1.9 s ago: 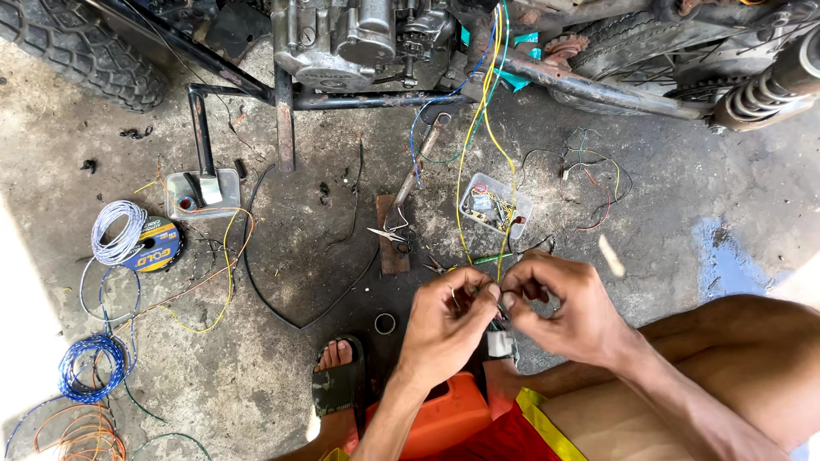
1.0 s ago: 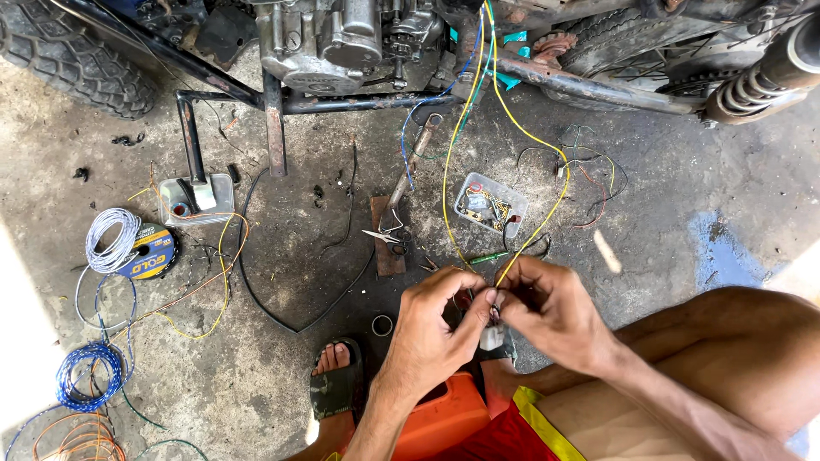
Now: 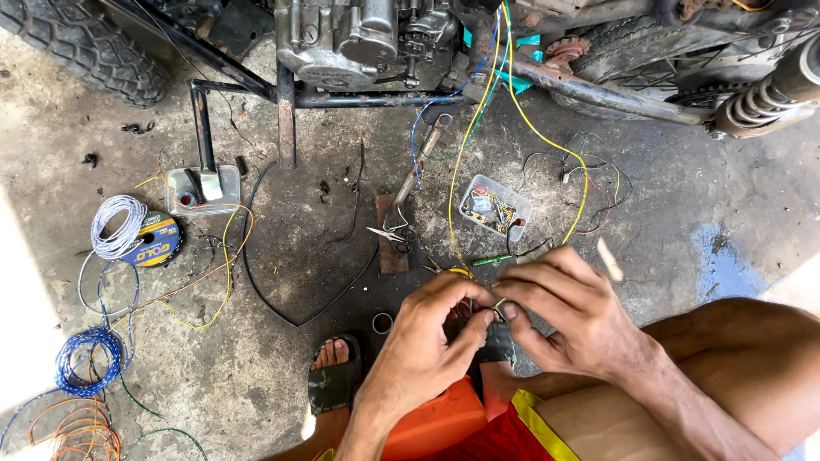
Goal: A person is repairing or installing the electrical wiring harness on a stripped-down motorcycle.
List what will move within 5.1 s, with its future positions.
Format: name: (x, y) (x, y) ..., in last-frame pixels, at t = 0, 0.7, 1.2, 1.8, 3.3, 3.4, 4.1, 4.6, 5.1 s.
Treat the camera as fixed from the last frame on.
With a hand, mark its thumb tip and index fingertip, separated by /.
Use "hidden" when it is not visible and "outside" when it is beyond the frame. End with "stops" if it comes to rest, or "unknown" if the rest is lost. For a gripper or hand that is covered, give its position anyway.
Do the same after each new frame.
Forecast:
white plastic connector with short wires: (497, 341) (457, 257) (473, 259) (468, 248) (479, 277) (480, 279) (477, 249) (469, 256) (459, 288)
yellow and green harness wires: (583, 199) (513, 187) (529, 186) (530, 189) (521, 192) (520, 192) (515, 195) (521, 197) (537, 195)
left hand: (487, 315)/(490, 309) (482, 301)/(483, 295) (488, 305)/(485, 293) (480, 302)/(481, 295) (481, 318)/(485, 310) (490, 316)/(486, 314) (486, 309)/(479, 293) (489, 300)/(486, 295) (479, 307)/(485, 298)
right hand: (505, 305)/(496, 290) (507, 297)/(494, 282) (494, 300)/(496, 291) (504, 291)/(493, 290) (503, 314)/(504, 303) (502, 312)/(504, 304) (515, 300)/(506, 273) (509, 302)/(499, 283) (487, 303)/(487, 295)

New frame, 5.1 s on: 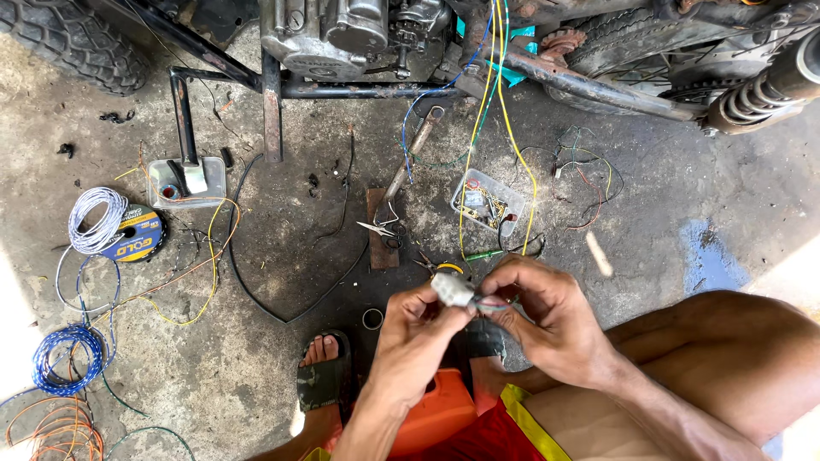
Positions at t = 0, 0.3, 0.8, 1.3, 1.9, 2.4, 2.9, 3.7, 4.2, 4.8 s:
white plastic connector with short wires: (452, 289) (470, 251) (468, 259) (457, 266) (469, 242) (511, 175) outside outside (533, 74) outside
yellow and green harness wires: (533, 195) (533, 192) (534, 191) (524, 190) (561, 185) (560, 114) (591, 176) (567, 163) (574, 181) (548, 167)
left hand: (473, 308)/(479, 299) (479, 303)/(481, 292) (478, 308)/(476, 300) (470, 300)/(473, 301) (481, 292)/(481, 288) (516, 251)/(525, 234) (592, 108)/(590, 87) (526, 124)/(543, 101) (529, 147)/(542, 112) (525, 110)/(525, 88)
right hand: (481, 306)/(481, 298) (496, 295)/(497, 294) (494, 303)/(498, 300) (482, 303)/(492, 295) (493, 287)/(494, 282) (523, 245)/(518, 242) (564, 94)/(580, 93) (543, 104)/(540, 124) (550, 124)/(544, 125) (531, 102)/(518, 97)

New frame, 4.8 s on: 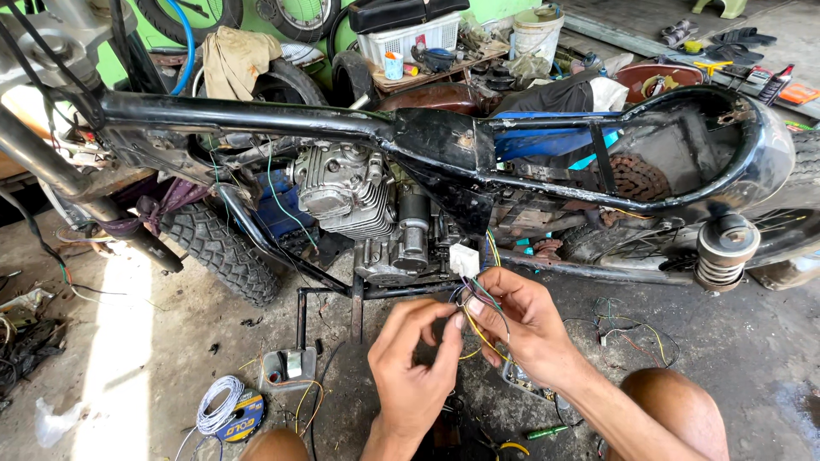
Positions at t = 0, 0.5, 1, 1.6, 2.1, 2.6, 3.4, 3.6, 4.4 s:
white plastic connector with short wires: (464, 261) (459, 282) (431, 336) (445, 270) (439, 310) (447, 265) (433, 279) (425, 276) (429, 290)
yellow and green harness wires: (482, 338) (475, 336) (498, 269) (473, 341) (493, 262) (475, 334) (469, 335) (457, 337) (470, 336)
left hand: (458, 316)/(455, 308) (450, 316)/(452, 307) (438, 338)/(449, 331) (443, 321)/(443, 312) (445, 329)/(452, 314) (441, 321)/(437, 309) (451, 321)/(457, 323) (443, 321)/(451, 319) (445, 319)/(454, 329)
right hand: (471, 310)/(470, 306) (464, 313)/(476, 313) (465, 317)/(450, 318) (456, 313)/(465, 317) (458, 306)/(454, 313) (457, 305)/(463, 312) (458, 320)/(456, 313) (463, 320)/(449, 303) (464, 315)/(450, 307)

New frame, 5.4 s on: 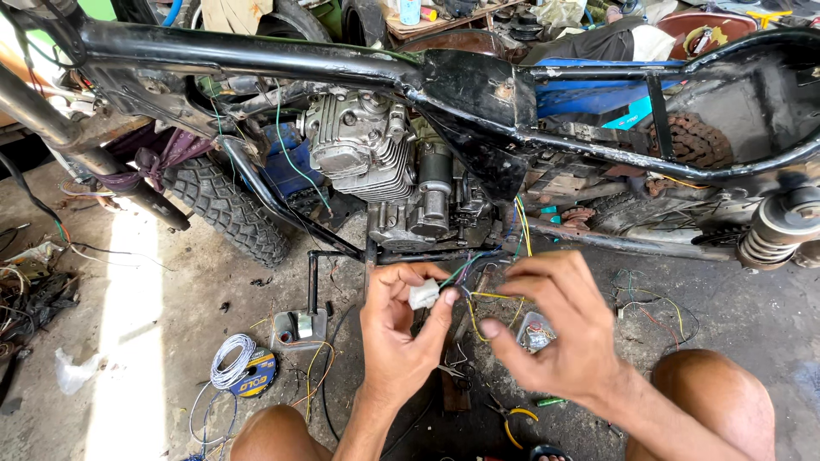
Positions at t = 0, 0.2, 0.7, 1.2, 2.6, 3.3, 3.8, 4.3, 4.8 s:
white plastic connector with short wires: (424, 295) (433, 303) (432, 325) (434, 323) (432, 319) (447, 345) (431, 330) (434, 331) (445, 322)
yellow and green harness wires: (497, 297) (504, 301) (530, 253) (526, 256) (532, 262) (529, 265) (530, 264) stops
left hand: (450, 295)/(422, 284) (461, 305)/(430, 298) (470, 322)/(462, 284) (467, 314)/(468, 305) (469, 308)/(443, 278) (485, 321)/(456, 295) (475, 321)/(445, 293) (478, 324)/(448, 292) (478, 330)/(472, 297)
right hand: (488, 320)/(499, 293) (477, 312)/(487, 296) (488, 316)/(493, 299) (487, 320)/(489, 308) (491, 319)/(505, 306) (498, 322)/(496, 315) (506, 321)/(501, 311) (497, 327)/(500, 314) (509, 318)/(509, 311)

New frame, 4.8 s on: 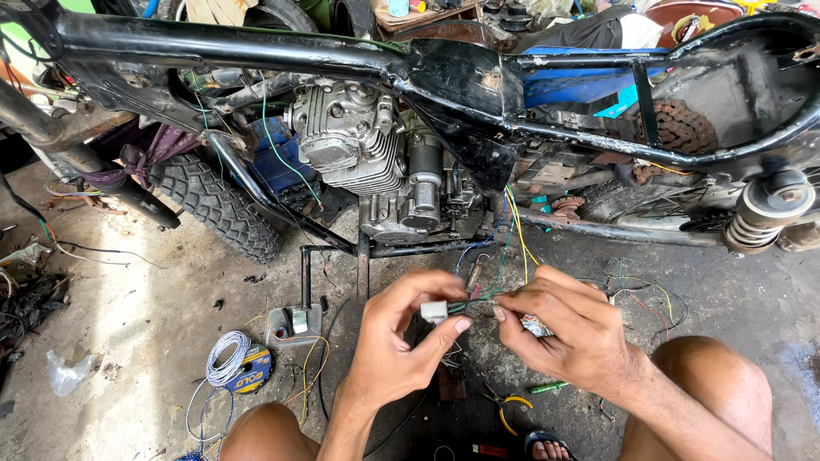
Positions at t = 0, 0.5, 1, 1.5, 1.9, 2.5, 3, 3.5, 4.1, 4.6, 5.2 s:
white plastic connector with short wires: (434, 311) (432, 322) (439, 344) hidden hidden hidden hidden hidden hidden hidden (444, 336)
yellow and green harness wires: (523, 250) (525, 245) (525, 246) (520, 242) (515, 241) (520, 241) (519, 242) (519, 243) (519, 242) (520, 242) (504, 246)
left hand: (468, 318)/(461, 286) (455, 315)/(462, 308) (457, 321)/(462, 320) (465, 319)/(467, 314) (471, 317)/(465, 310) (477, 314)/(475, 305) (479, 307)/(474, 298) (480, 308)/(478, 298) (473, 306)/(465, 289) (474, 313)/(480, 299) (478, 313)/(472, 305)
right hand: (497, 305)/(497, 298) (494, 304)/(492, 295) (489, 326)/(477, 314) (495, 305)/(490, 298) (498, 311)/(491, 300) (501, 312)/(494, 301) (498, 315)/(492, 297) (500, 307)/(493, 296) stops

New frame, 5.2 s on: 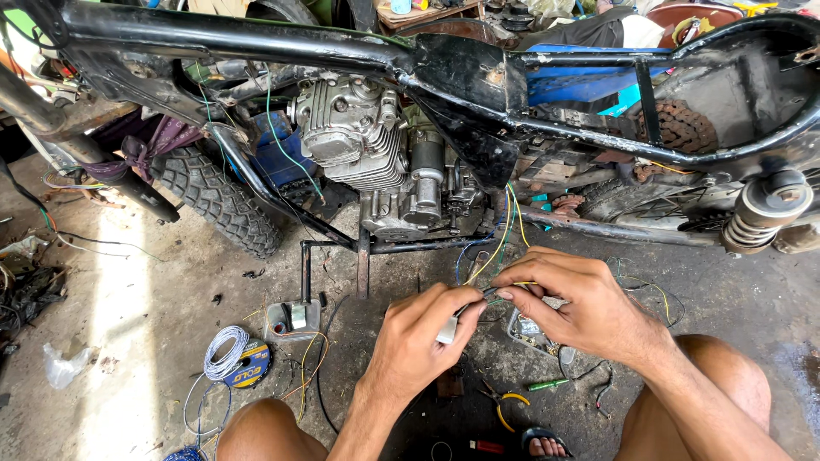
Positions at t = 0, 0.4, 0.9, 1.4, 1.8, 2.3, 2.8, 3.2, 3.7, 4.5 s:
white plastic connector with short wires: (447, 329) (444, 326) (431, 320) (420, 322) (418, 316) (453, 339) (448, 333) (446, 327) (445, 321) (444, 311)
yellow and green harness wires: (507, 241) (512, 242) (513, 244) (514, 252) (511, 257) (514, 240) stops
left hand: (480, 307)/(475, 299) (478, 301)/(471, 292) (467, 295)/(460, 287) (459, 292)/(451, 284) (452, 293)/(446, 274) (482, 306)/(483, 293) (484, 310)/(488, 292) (481, 305)/(477, 295) (476, 299)/(485, 288) (475, 297)/(481, 291)
right hand: (505, 295)/(496, 285) (509, 290)/(493, 281) (510, 306)/(500, 294) (506, 306)/(482, 301) (522, 316)/(505, 318) (538, 266)/(528, 265) (498, 306)/(498, 294) (496, 304)/(495, 293) (500, 300)/(498, 300) (501, 296)/(504, 300)

